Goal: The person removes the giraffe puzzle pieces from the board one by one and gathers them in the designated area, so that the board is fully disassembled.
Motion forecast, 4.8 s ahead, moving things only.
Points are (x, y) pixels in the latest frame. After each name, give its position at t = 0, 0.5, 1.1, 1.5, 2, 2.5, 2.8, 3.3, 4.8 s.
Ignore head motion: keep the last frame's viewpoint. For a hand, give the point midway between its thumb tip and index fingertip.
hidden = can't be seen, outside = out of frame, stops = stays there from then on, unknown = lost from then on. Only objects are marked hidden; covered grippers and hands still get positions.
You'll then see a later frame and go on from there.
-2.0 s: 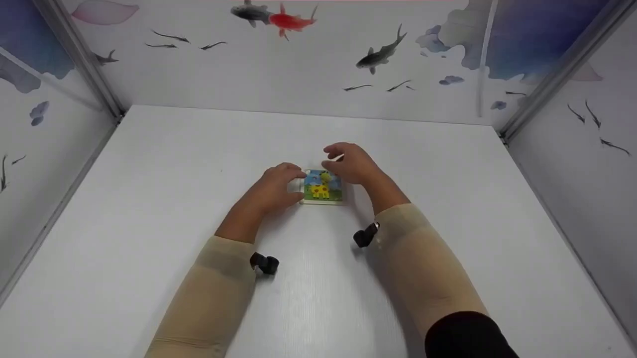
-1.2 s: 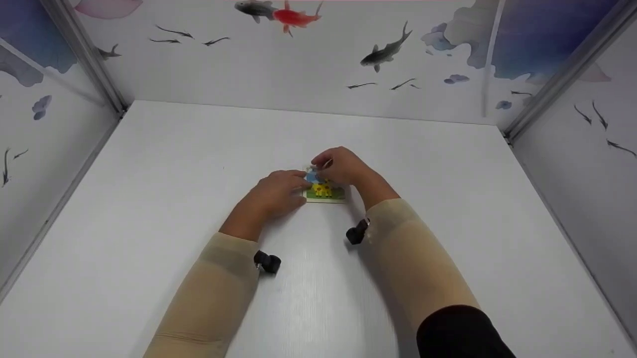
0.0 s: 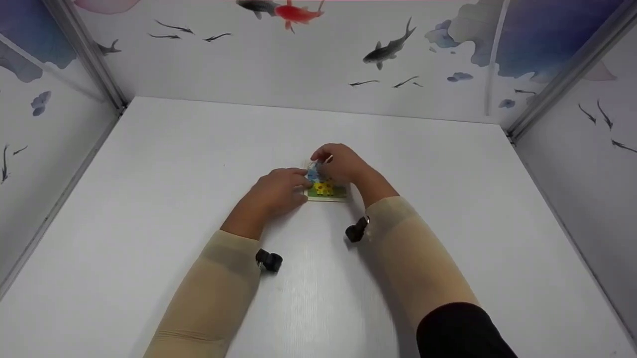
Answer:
blue puzzle piece with white cloud: (314, 168) (336, 157) (366, 162) (370, 166) stops
right hand: (321, 167) (346, 150) (376, 153) (380, 159) (381, 158) (345, 153) (328, 164) (324, 175) (339, 160)

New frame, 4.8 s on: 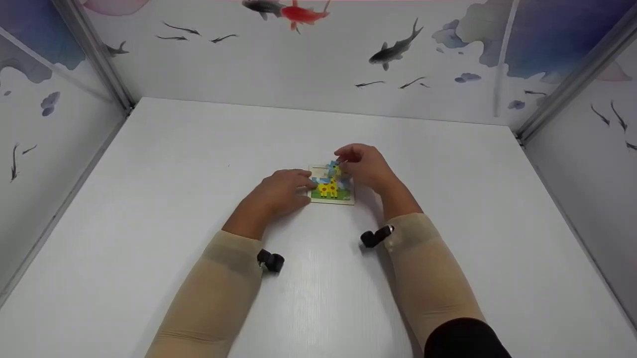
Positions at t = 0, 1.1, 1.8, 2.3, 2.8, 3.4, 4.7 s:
giraffe head puzzle piece: (334, 168) (394, 170) hidden hidden (396, 171) stops
blue puzzle piece with red mark: (344, 175) (344, 175) (344, 175) (344, 175) (343, 176) (343, 177) (394, 156)
right hand: (344, 161) (404, 161) (378, 155) (347, 166) (343, 179) (343, 183) (399, 148)

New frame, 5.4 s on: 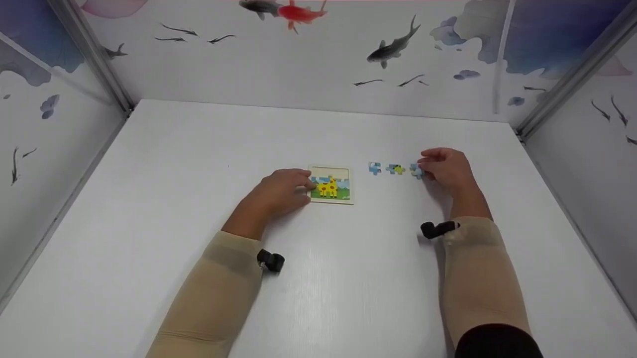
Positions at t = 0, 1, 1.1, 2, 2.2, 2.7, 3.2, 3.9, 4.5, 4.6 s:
right hand: (424, 161) (399, 154) (386, 154) (327, 172) (326, 177) (324, 184) (324, 184) (323, 184) (323, 183) (324, 179)

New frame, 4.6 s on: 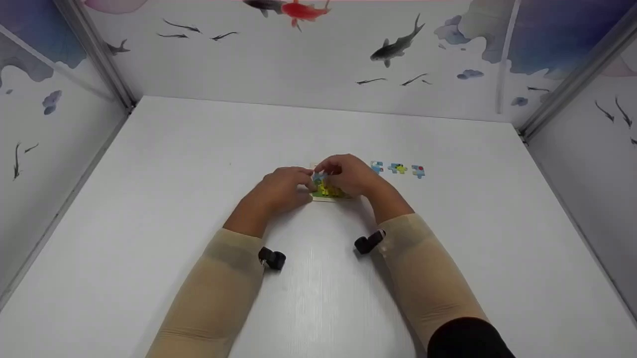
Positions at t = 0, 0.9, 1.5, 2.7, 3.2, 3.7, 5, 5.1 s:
giraffe tail puzzle piece: (320, 179) (378, 177) (378, 183) hidden hidden hidden hidden hidden
yellow giraffe body puzzle piece: (332, 184) (332, 184) (332, 184) (332, 184) (332, 184) (330, 184) (340, 176) (344, 174)
right hand: (326, 178) (384, 167) (385, 174) (339, 173) (337, 183) (334, 185) (346, 169) (352, 167)

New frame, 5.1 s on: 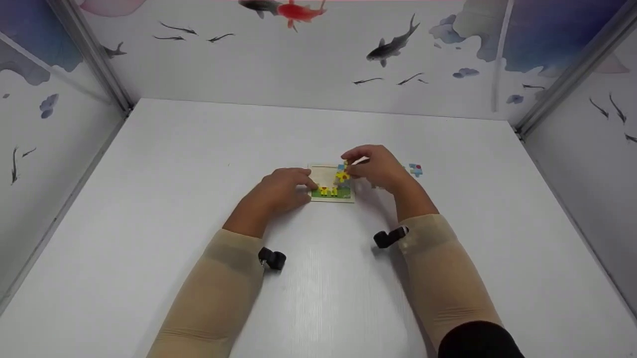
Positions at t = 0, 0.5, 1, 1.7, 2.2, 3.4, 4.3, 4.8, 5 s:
yellow giraffe body puzzle piece: (342, 173) (387, 175) (399, 185) stops
right hand: (349, 166) (392, 166) (405, 175) (401, 171) (360, 170) (342, 186) (343, 185) (348, 180) (352, 174)

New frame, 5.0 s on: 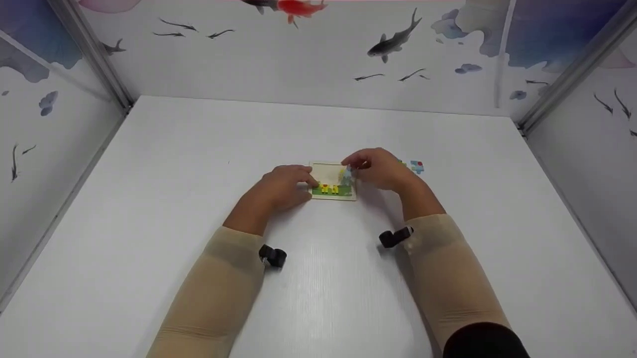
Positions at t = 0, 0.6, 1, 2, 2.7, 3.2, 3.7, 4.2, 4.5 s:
blue and pale green puzzle piece: (346, 175) (405, 172) (419, 180) stops
right hand: (353, 171) (413, 163) (425, 169) (426, 173) (380, 163) (336, 171) (328, 185) stops

